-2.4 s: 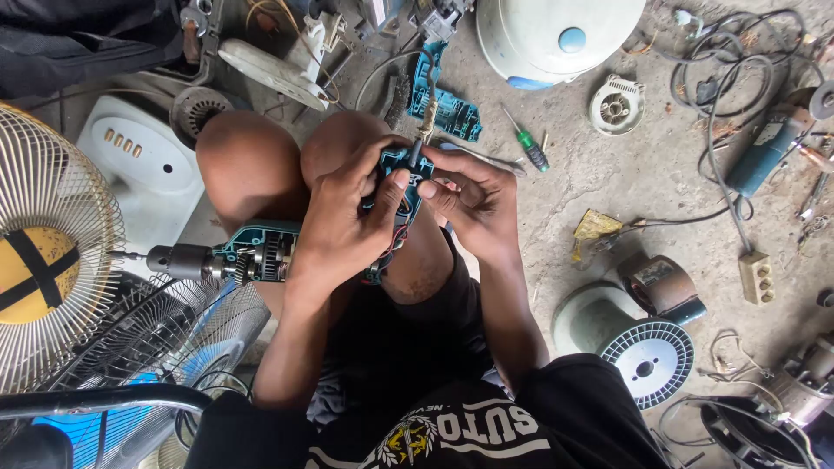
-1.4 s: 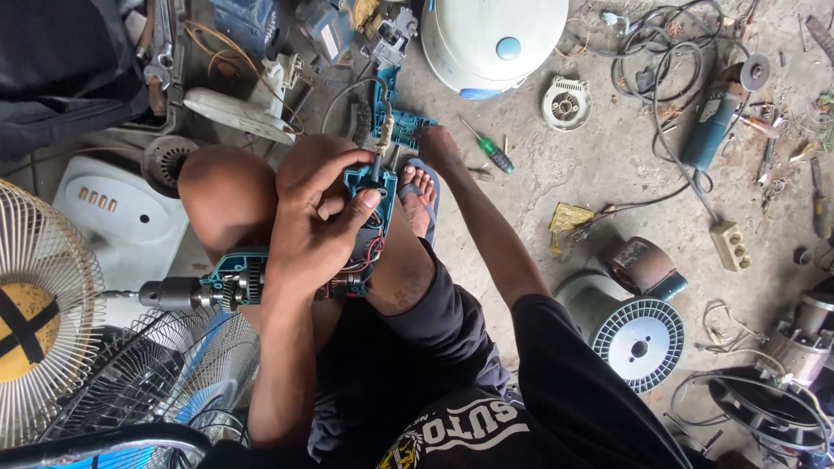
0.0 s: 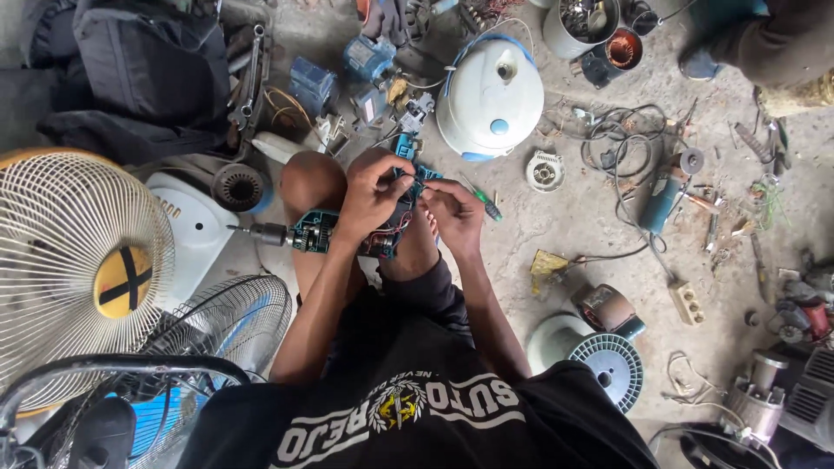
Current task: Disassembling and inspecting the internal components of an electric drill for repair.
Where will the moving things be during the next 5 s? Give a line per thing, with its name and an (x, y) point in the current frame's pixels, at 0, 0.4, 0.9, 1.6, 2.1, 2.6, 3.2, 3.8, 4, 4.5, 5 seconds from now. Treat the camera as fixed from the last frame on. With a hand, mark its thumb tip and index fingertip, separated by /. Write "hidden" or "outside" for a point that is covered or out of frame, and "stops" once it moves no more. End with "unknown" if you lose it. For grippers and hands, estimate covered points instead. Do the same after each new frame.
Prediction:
opened teal electric drill: (326, 232) (322, 228) (324, 228) (323, 222) (324, 222) (326, 221) (329, 219) (330, 214) (333, 216) (346, 194) (348, 166)
left hand: (415, 177)/(418, 168) (411, 171)/(412, 166) (415, 168)/(417, 164) (409, 170)/(411, 160) (406, 166)/(412, 156) (408, 177)/(416, 163) (412, 161)/(422, 155) (403, 159)/(416, 149) (403, 164)/(416, 153) (410, 154)/(419, 143) (416, 136)/(423, 122)
right hand: (424, 194)/(426, 184) (420, 182)/(419, 174) (422, 180)/(421, 173) (419, 177)/(416, 168) (421, 173)/(415, 167) (421, 174)/(419, 178) (433, 177)/(429, 174) (420, 167)/(420, 163) (418, 166)/(421, 162) (442, 177)/(438, 178) (424, 176)/(426, 177)

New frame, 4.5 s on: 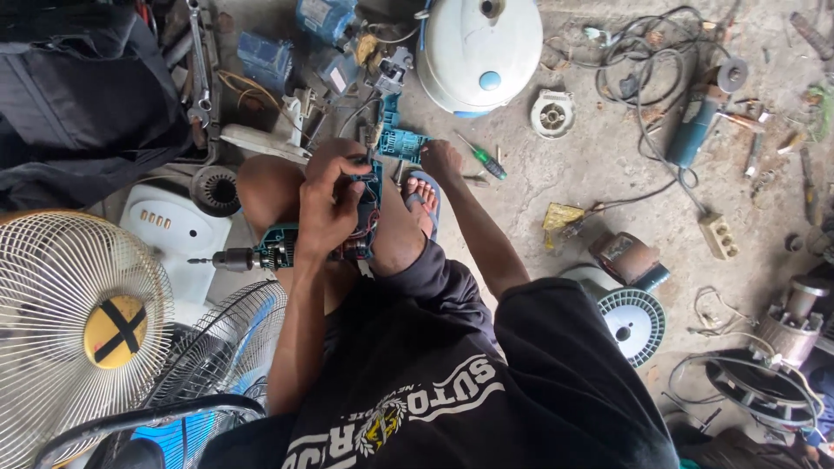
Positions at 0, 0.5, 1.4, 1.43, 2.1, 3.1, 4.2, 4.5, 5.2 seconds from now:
opened teal electric drill: (289, 248) (285, 215) (268, 238) (268, 238) (280, 253) (285, 272) (287, 279) stops
left hand: (358, 180)/(365, 169) (362, 157)/(365, 142) (340, 159)/(348, 139) (341, 159)/(348, 138) (355, 185)/(360, 166) (358, 190)/(349, 187) (363, 198)/(357, 190) stops
right hand: (425, 151)/(422, 152) (412, 141)/(414, 141) (407, 138)/(418, 132) (407, 138)/(418, 133) (399, 145)/(395, 140) (349, 200)/(345, 193) (360, 210)/(354, 197) (357, 206)/(355, 198) (348, 215)/(362, 205)

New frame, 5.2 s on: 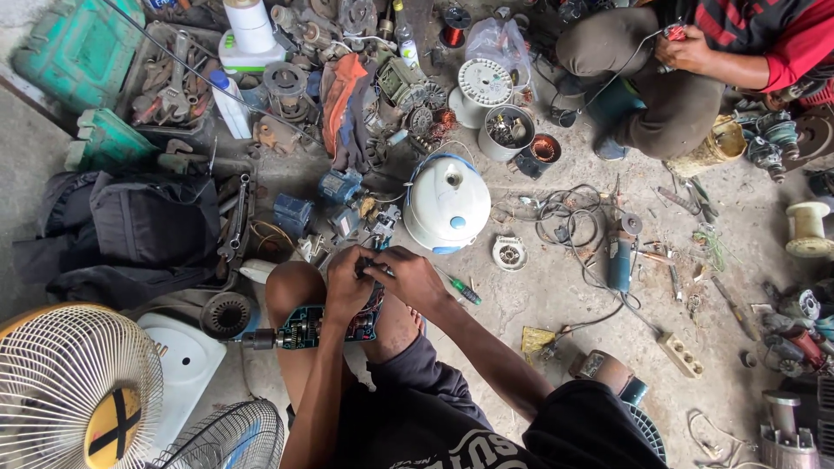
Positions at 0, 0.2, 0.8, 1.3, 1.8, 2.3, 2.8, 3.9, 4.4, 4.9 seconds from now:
left hand: (373, 265)/(374, 257) (372, 263)/(373, 253) (368, 264)/(370, 253) (362, 259)/(365, 250) (360, 263)/(362, 250) (359, 269)/(354, 251) (360, 264)/(357, 254) (367, 270)/(360, 247) (370, 271)/(361, 250) (376, 266)/(367, 243)
right hand: (368, 269)/(377, 265) (371, 268)/(368, 259) (365, 264)/(373, 263) (371, 261)/(374, 258) (377, 264)/(373, 261) (371, 263)/(366, 261) (377, 262)/(375, 258) (366, 266)/(366, 263) (368, 263)/(369, 263) (388, 264)/(379, 255)

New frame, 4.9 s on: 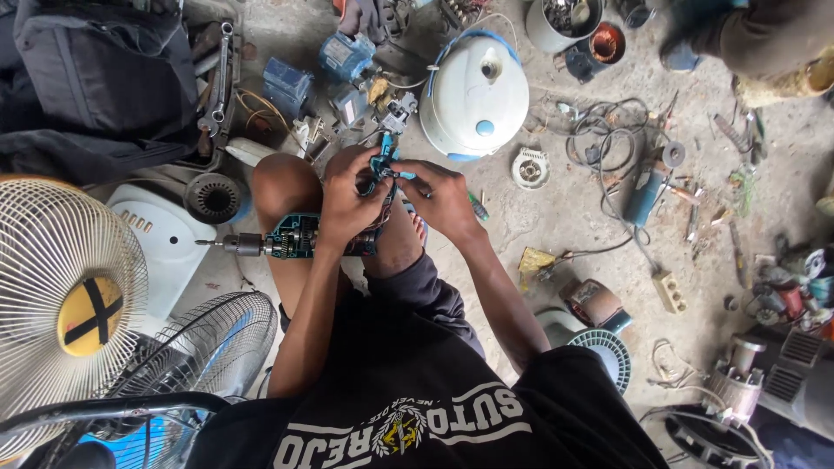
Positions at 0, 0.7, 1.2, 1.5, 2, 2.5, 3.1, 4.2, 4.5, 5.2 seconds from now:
left hand: (389, 180)/(381, 148) (384, 173)/(382, 147) (391, 176)/(383, 150) (391, 181)/(385, 156) (390, 175)/(379, 145) (383, 187)/(371, 157) (383, 185)/(372, 152) (384, 181)/(374, 152) (391, 177)/(376, 145) (399, 186)/(399, 153)
right hand: (405, 180)/(394, 168) (402, 174)/(395, 171) (402, 180)/(394, 175) (400, 179)/(396, 177) (393, 182)/(386, 176) (379, 178)/(383, 177) (377, 185)/(371, 175) (378, 177)/(385, 180) (400, 185)/(390, 179) (402, 183)/(411, 174)

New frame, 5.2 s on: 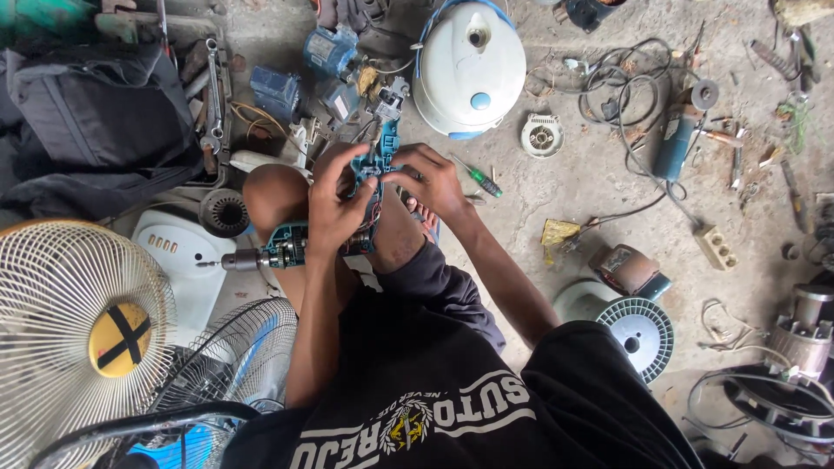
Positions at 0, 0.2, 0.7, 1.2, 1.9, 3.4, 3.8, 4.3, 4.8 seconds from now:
opened teal electric drill: (300, 245) (313, 232) (328, 195) (306, 213) (300, 245) stops
green and black screwdriver: (481, 180) (481, 180) (485, 174) (487, 176) (419, 182) (336, 198) (348, 190) (357, 188) (368, 180)
left hand: (375, 180)/(368, 146) (390, 166)/(389, 155) (397, 134)/(396, 120) (384, 146)/(385, 135) (370, 169)/(372, 161) (363, 176)/(363, 167) stops
right hand: (382, 175)/(390, 164) (441, 166)/(444, 150) (484, 195)/(498, 182) (488, 181)/(498, 170) (436, 207)/(454, 170) (359, 214)/(335, 198) (372, 212)/(345, 161) (372, 208)/(360, 171) (394, 199)/(375, 165)

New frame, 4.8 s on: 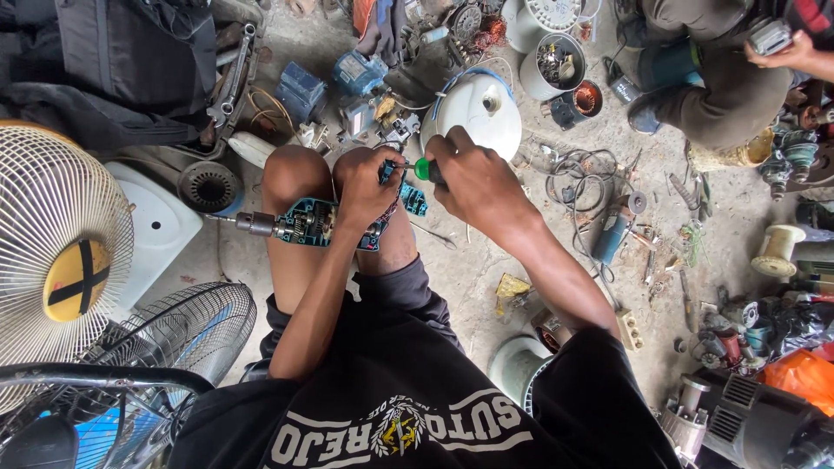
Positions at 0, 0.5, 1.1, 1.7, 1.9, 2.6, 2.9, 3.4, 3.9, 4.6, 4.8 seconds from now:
green and black screwdriver: (427, 169) (421, 166) (421, 164) (418, 171) (417, 167) (436, 163) (444, 161) (440, 167) hidden hidden hidden
right hand: (443, 193)/(438, 159) (444, 179)/(431, 149) (443, 166)/(436, 150) (450, 168)/(432, 147) (441, 161)/(443, 162) (432, 170)/(440, 177) (452, 164)/(465, 155) (445, 172)/(453, 159) (444, 162)/(436, 159) (447, 177)/(454, 176) (447, 165)/(451, 153)

